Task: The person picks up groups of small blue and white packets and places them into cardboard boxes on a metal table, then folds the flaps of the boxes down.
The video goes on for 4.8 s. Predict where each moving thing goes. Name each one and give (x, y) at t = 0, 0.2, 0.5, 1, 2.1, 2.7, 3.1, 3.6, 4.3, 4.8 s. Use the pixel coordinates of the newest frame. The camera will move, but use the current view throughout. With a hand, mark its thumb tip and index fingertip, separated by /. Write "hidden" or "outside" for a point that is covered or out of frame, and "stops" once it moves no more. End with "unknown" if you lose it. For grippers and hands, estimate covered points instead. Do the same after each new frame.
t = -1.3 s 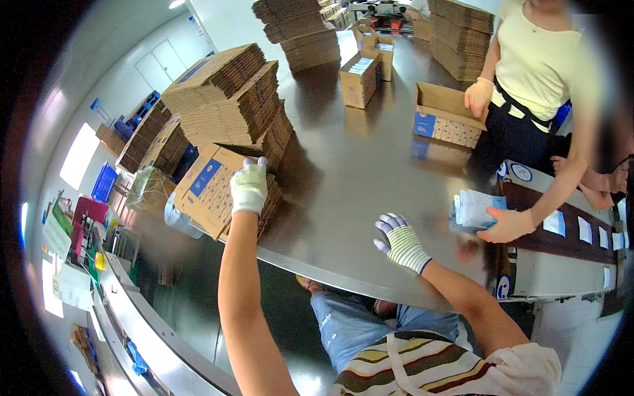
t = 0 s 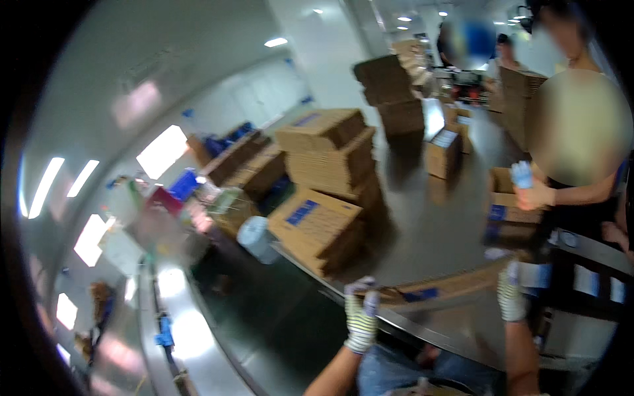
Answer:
brown cardboard box with blue label: (436, 290) (450, 284) (450, 291) (425, 285) (421, 277) (418, 273) (424, 261) (408, 289) (427, 275) (422, 275)
left hand: (375, 292)/(370, 287) (388, 285)/(382, 279) (384, 288)/(373, 285) (365, 274)/(358, 273) (398, 274)/(385, 260) (417, 302)/(408, 274) (425, 300)/(417, 285) (365, 336)/(363, 322) (422, 327)/(408, 319) (421, 314)/(413, 316)
right hand: (509, 266)/(511, 256) (514, 262)/(514, 268) (509, 264)/(496, 259) (474, 259)/(478, 243) (438, 269)/(459, 273) (431, 269)/(436, 258) (440, 270)/(455, 246) (396, 309)/(391, 287) (432, 274)/(433, 258) (429, 271)/(429, 254)

